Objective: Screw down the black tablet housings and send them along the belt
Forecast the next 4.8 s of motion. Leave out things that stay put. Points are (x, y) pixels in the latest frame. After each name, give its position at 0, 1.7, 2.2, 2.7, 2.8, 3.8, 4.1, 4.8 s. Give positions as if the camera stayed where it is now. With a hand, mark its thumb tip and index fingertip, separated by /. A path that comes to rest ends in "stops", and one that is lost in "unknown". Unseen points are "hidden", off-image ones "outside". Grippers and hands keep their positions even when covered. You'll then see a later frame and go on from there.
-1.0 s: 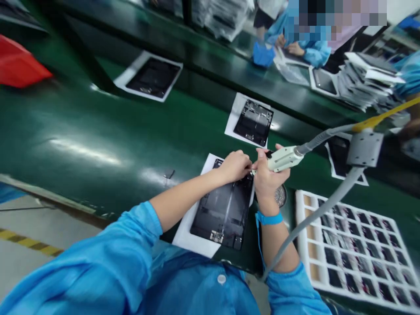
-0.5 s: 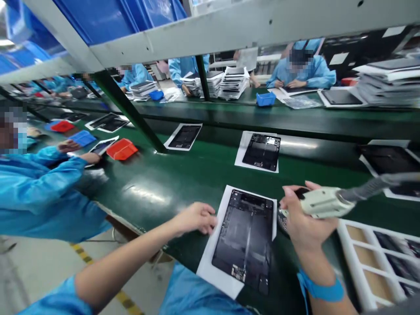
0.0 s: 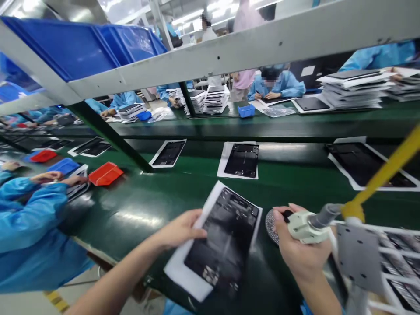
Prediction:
pale green electric screwdriver: (307, 227) hidden hidden (318, 215) (318, 214) (319, 212) (313, 211) (316, 213)
black tablet housing on white sheet: (223, 242) (188, 160) stops
black tablet housing on white sheet: (241, 160) (234, 248) (237, 252) stops
small black wired speaker: (184, 225) (184, 225) (183, 218) (185, 218) (202, 208) hidden hidden hidden
left hand: (209, 235)/(211, 221) (215, 268)/(222, 244) (187, 224)/(186, 219) (191, 215)/(186, 214) (206, 209)/(201, 207) (257, 207)/(256, 211) stops

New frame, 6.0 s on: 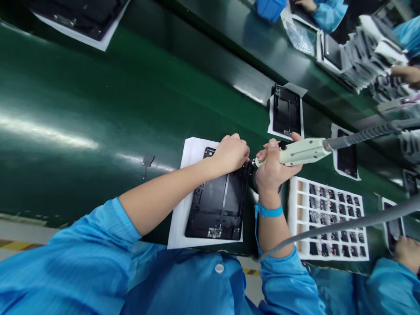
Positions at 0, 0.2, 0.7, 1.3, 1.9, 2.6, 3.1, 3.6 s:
pale green electric screwdriver: (302, 152) (305, 154) (322, 179) (336, 182) (301, 151) (318, 175) (295, 174) (297, 179)
black tablet housing on white sheet: (218, 196) (218, 196) (218, 196) (218, 196) (218, 196) (213, 198) (212, 182) (211, 162)
left hand: (244, 159)/(243, 161) (245, 159)/(243, 161) (245, 158)/(243, 161) (242, 157)/(248, 163) (236, 158)/(245, 163) (223, 159)/(229, 155) unknown
right hand: (272, 139)/(287, 135) (279, 143)/(293, 139) (294, 163)/(308, 164) (302, 160)/(315, 163) (272, 138)/(283, 138) (295, 159)/(298, 157) (283, 169)/(286, 158) (282, 171)/(288, 164)

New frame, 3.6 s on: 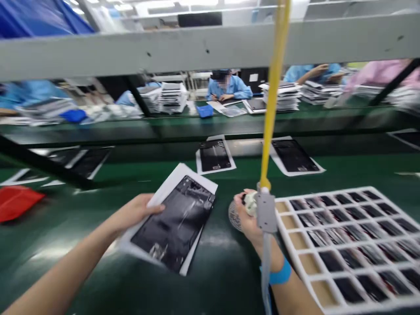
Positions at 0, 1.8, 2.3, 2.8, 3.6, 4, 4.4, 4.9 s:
pale green electric screwdriver: (252, 204) hidden hidden (263, 204) (264, 199) (261, 201) (261, 201) (256, 196)
black tablet housing on white sheet: (176, 221) (125, 173) stops
black tablet housing on white sheet: (215, 155) (199, 248) (194, 255) stops
small black wired speaker: (143, 240) (143, 240) (150, 240) (159, 239) hidden hidden hidden hidden
left hand: (170, 211)/(167, 206) (181, 278)/(178, 244) (146, 250)/(153, 241) (167, 233)/(168, 233) (216, 204)/(215, 206) (216, 212)/(217, 211) (217, 211)/(216, 209) (218, 204)/(216, 207)

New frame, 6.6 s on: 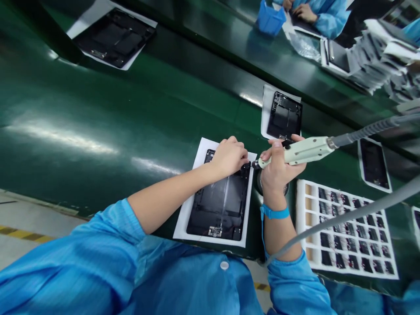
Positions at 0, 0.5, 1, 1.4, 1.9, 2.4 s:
pale green electric screwdriver: (303, 151) (293, 150) (336, 168) (330, 167) (332, 167) (299, 148)
right hand: (276, 140)/(290, 138) (265, 139)/(277, 138) (309, 153)/(322, 155) (305, 152)/(316, 154) (308, 152)/(320, 153) (271, 138)/(283, 136)

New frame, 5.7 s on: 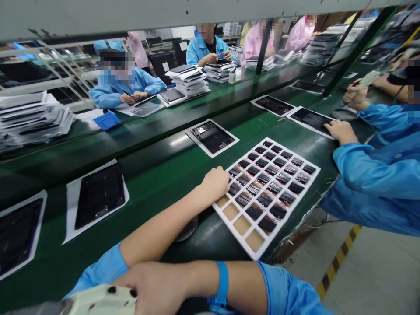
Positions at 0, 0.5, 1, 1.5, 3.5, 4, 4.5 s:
pale green electric screwdriver: hidden hidden hidden (140, 281) (163, 238) (168, 230) hidden
black tablet housing on white sheet: (100, 194) (100, 194) (100, 194) (100, 194) (62, 218) (113, 289) (148, 302)
stack of black wired speakers: (226, 179) (225, 176) (183, 172) (80, 264) outside stops
left hand: (225, 184)/(223, 182) (225, 181)/(223, 181) (178, 169)/(186, 169) (81, 266)/(88, 254) (46, 230)/(40, 231) outside/(77, 314) outside

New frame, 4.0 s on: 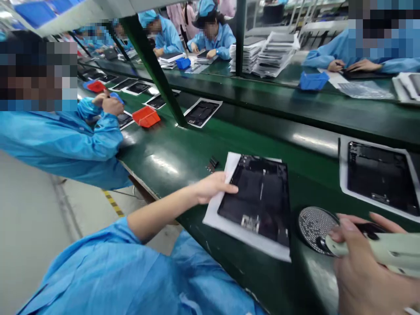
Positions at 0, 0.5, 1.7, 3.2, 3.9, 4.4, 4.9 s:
pale green electric screwdriver: (390, 252) hidden (392, 247) (408, 237) (346, 180) (335, 178) (419, 236)
black tablet housing on white sheet: (257, 198) (252, 221) stops
left hand: (241, 192)/(242, 186) (222, 168)/(220, 167) (231, 171)/(229, 172) (285, 190)/(281, 193) stops

